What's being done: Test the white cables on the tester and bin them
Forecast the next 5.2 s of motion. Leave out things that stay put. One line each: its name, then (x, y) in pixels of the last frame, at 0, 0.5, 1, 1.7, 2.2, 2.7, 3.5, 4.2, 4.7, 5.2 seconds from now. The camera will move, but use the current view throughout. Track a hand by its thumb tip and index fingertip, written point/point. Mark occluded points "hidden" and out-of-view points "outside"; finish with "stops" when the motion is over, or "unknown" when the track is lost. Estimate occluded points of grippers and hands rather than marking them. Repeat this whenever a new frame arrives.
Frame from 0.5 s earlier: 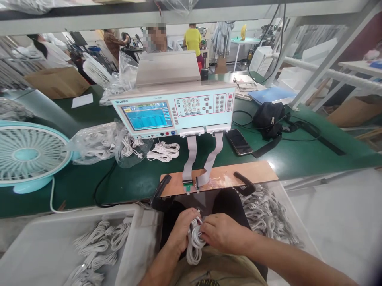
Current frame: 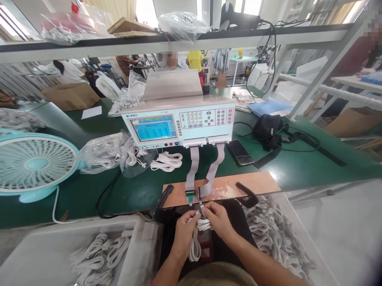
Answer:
coiled white cable: (204, 225) (201, 223) (200, 221) (200, 220) (199, 219) (209, 235) hidden hidden hidden hidden
coiled white cable: (195, 247) (185, 246) (186, 238) (191, 237) (191, 227) (201, 242) (218, 249) (203, 260) outside (208, 254)
left hand: (201, 213)/(201, 217) (199, 213)/(199, 218) (193, 210)/(194, 220) (192, 208)/(195, 217) (193, 204)/(194, 215) (206, 214)/(206, 217) (214, 224)/(217, 227) (204, 250)/(205, 253) (215, 283)/(220, 283) (214, 279)/outside
right hand: (203, 208)/(206, 215) (200, 207)/(203, 213) (200, 204)/(201, 211) (199, 205)/(197, 209) (199, 206)/(198, 211) (205, 217)/(208, 222) (215, 254)/(214, 248) (208, 245)/(210, 252) (208, 278)/outside (216, 284)/outside

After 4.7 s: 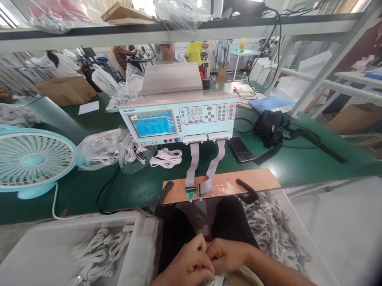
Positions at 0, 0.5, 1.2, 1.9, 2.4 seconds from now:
coiled white cable: (216, 280) (208, 249) (201, 219) (200, 221) (198, 222)
left hand: (215, 277)/(220, 277) (214, 274)/(212, 283) (197, 211)/(198, 210) (193, 205)/(194, 214) (192, 204)/(196, 205)
right hand: (208, 272)/(209, 283) (217, 279)/(209, 282) (201, 205)/(201, 212) stops

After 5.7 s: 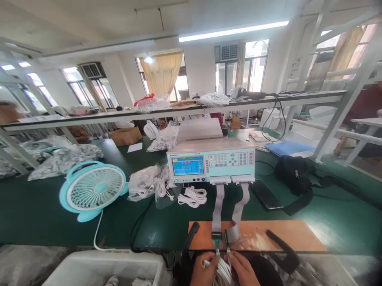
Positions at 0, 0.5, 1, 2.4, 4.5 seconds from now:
coiled white cable: (224, 272) (222, 264) (233, 273) hidden hidden
coiled white cable: hidden hidden (221, 274) (228, 277) outside
left hand: (220, 252)/(218, 263) (219, 251)/(218, 262) (221, 252)/(220, 263) (220, 253)/(220, 265) outside

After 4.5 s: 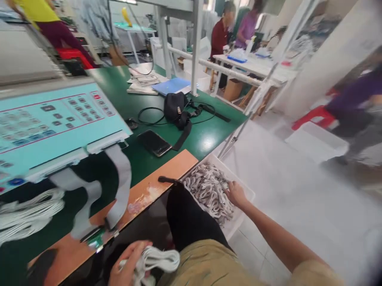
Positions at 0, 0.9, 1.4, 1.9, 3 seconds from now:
coiled white cable: (161, 259) (156, 271) (150, 274) (133, 269) (121, 261)
coiled white cable: (141, 275) outside outside outside outside
left hand: (146, 242)/(148, 243) (135, 265)/(145, 241) (134, 262)/(135, 260) (126, 268)/(129, 271) (101, 261)/(109, 269)
right hand: (224, 189)/(223, 186) outside (151, 258)/(145, 266) (140, 257)/(140, 264) (105, 247)/(120, 245)

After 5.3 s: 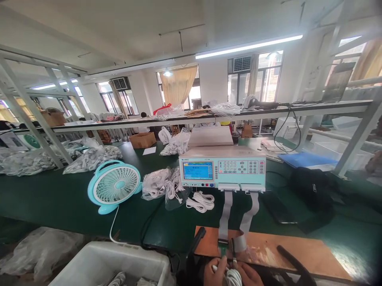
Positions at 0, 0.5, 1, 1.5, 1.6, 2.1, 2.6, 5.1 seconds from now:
coiled white cable: (233, 277) outside outside hidden hidden hidden hidden hidden
left hand: (227, 255)/(227, 272) (235, 276)/(230, 274) outside outside outside (230, 273)/(230, 285) (228, 269)/(229, 283) outside

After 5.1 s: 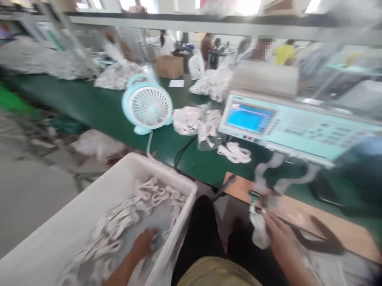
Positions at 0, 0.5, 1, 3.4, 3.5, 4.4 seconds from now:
coiled white cable: (259, 228) (266, 231) (274, 238) hidden hidden hidden
bunch of coiled white cables: (153, 242) (185, 211) (255, 248) hidden (261, 256) (261, 232)
left hand: (162, 251)/(162, 236) (189, 216)/(188, 193) (261, 245)/(264, 215) unknown
right hand: (263, 215)/(260, 214) (270, 215)/(263, 219) (273, 217)/(267, 223) unknown

